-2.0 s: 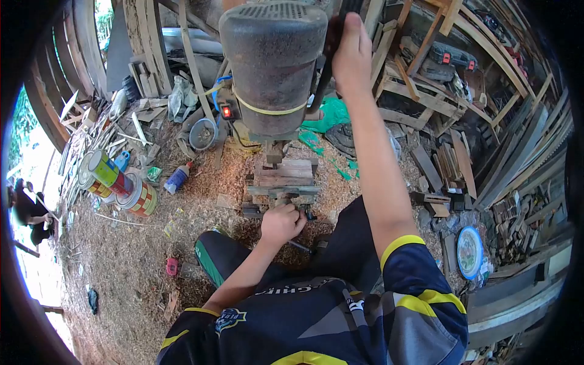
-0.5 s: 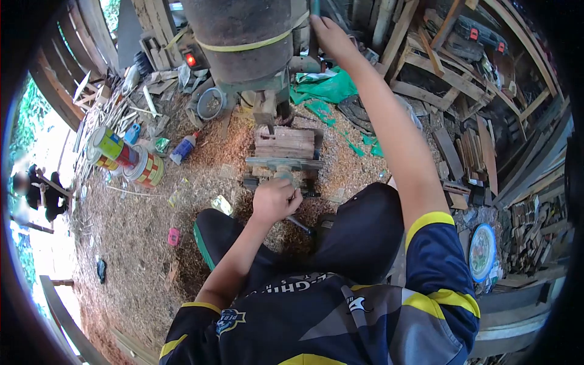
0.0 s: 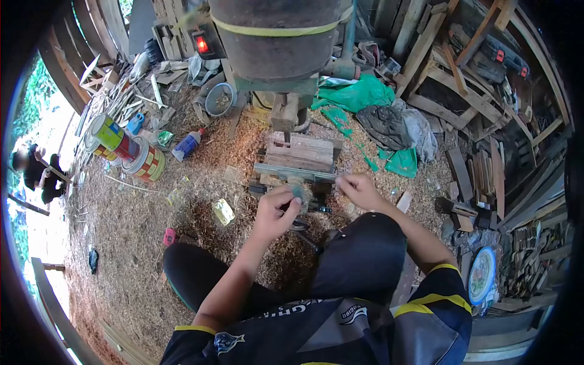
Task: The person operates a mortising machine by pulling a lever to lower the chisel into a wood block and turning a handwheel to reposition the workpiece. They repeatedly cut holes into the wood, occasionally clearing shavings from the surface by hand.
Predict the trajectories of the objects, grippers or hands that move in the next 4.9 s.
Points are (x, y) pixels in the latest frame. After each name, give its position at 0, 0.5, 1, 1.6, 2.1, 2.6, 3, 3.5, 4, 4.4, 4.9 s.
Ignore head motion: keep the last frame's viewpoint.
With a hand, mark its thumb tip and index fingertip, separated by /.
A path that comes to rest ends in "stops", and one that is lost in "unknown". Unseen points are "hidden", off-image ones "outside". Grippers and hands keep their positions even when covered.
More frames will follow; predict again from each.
metal handwheel: (290, 210) (291, 222) stops
left hand: (299, 200)/(295, 208) (268, 230)/(272, 217) (263, 229)/(265, 214) (260, 232)/(262, 215) (261, 231)/(263, 214) (259, 231)/(262, 214) stops
right hand: (339, 179)/(343, 188) (305, 234)/(315, 235) (296, 232)/(300, 245) (296, 233)/(302, 244) (294, 234)/(301, 245) (293, 233)/(300, 244) (295, 233)/(301, 244) (294, 234)/(298, 245) stops

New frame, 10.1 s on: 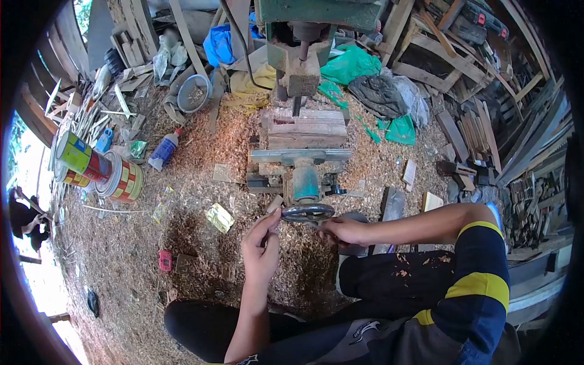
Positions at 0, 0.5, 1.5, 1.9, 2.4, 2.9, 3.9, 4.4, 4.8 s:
metal handwheel: (308, 213) (308, 212) (331, 192) (328, 189) (327, 188) (329, 187) (328, 196) stops
grey mortiser motor head with chisel: (303, 41) (303, 41) (303, 41) (213, 20) outside outside hidden hidden hidden
left hand: (274, 231)/(277, 213) (283, 217)/(280, 217) (353, 182)/(340, 191) (355, 181)/(340, 189) (353, 179)/(340, 190) (357, 178)/(344, 188) (355, 187)/(343, 199) (353, 187)/(341, 199) (354, 181)/(343, 194)
right hand: (320, 224)/(320, 236) (345, 197)/(346, 202) outside outside unknown

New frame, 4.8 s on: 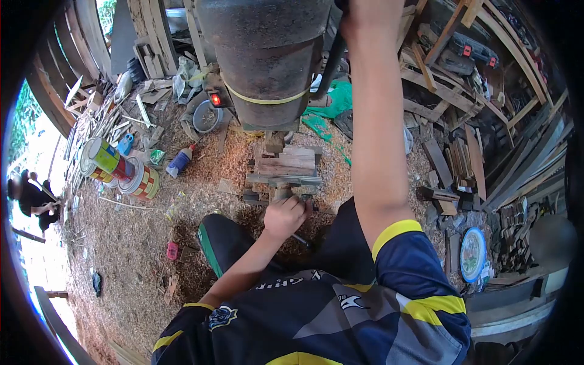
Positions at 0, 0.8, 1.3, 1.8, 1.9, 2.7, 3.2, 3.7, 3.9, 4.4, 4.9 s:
teal feed lever with black grip: (337, 47) (389, 81) (378, 172) (375, 106) (360, 52) (336, 17) (325, 20) hidden hidden hidden hidden
metal handwheel: (288, 212) (288, 213) (289, 214) (288, 213) (287, 213) (287, 211) (289, 213) (287, 208) (286, 211) (282, 214) (277, 218)
grey mortiser motor head with chisel: (265, 59) (251, 71) (265, 75) (254, 82) (252, 80) (270, 54) (267, 56) (273, 144) stops
left hand: (309, 202)/(300, 211) (307, 202)/(299, 213) (310, 206)/(300, 213) (308, 206)/(298, 214) (309, 206)/(298, 215) (308, 203)/(297, 213) (307, 203)/(297, 213) (305, 207)/(295, 211) (304, 212)/(299, 215) (295, 218)/(300, 215) (287, 222)/(293, 219)
right hand: outside (447, 83)/(366, 78) (426, 188)/(349, 162) (380, 136)/(345, 97) (391, 41)/(345, 45) outside/(317, 17) (324, 23)/(318, 31) (327, 169)/(330, 179) (308, 207)/(315, 209) (301, 240)/(304, 234) (295, 236)/(292, 240)

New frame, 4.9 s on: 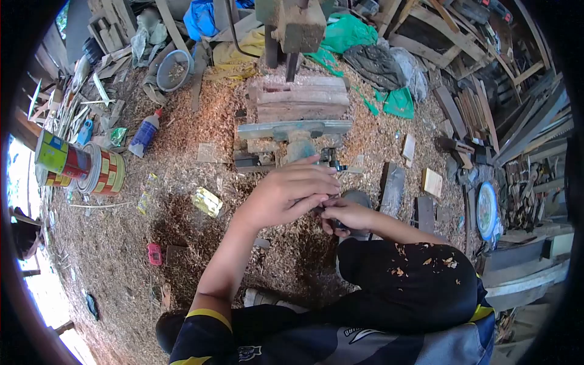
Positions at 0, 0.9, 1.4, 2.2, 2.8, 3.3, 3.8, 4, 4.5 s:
left hand: (326, 197)/(335, 190) (317, 190)/(330, 186) stops
right hand: (321, 212)/(317, 218) (319, 207)/(318, 220) (313, 192)/(315, 213) (313, 195)/(312, 209) (307, 194)/(313, 213) (306, 193)/(311, 208) stops

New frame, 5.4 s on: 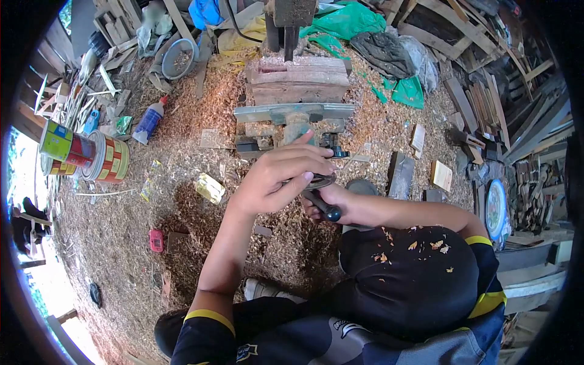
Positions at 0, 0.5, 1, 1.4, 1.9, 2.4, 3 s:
metal handwheel: (307, 180) (309, 179) (316, 179) (329, 160) (331, 161) (332, 153) (324, 159)
grey mortiser motor head with chisel: (293, 14) (293, 14) (293, 14) (293, 14) (293, 14) outside hidden
left hand: (311, 173)/(327, 172) (309, 175)/(327, 173) (337, 177)/(332, 171) (362, 187)/(352, 174) (367, 160)/(351, 162) (369, 150)/(355, 154) (353, 159)/(344, 156)
right hand: (305, 180)/(310, 193) (303, 185)/(307, 195) (332, 204)/(339, 204) (369, 142)/(369, 147) outside unknown

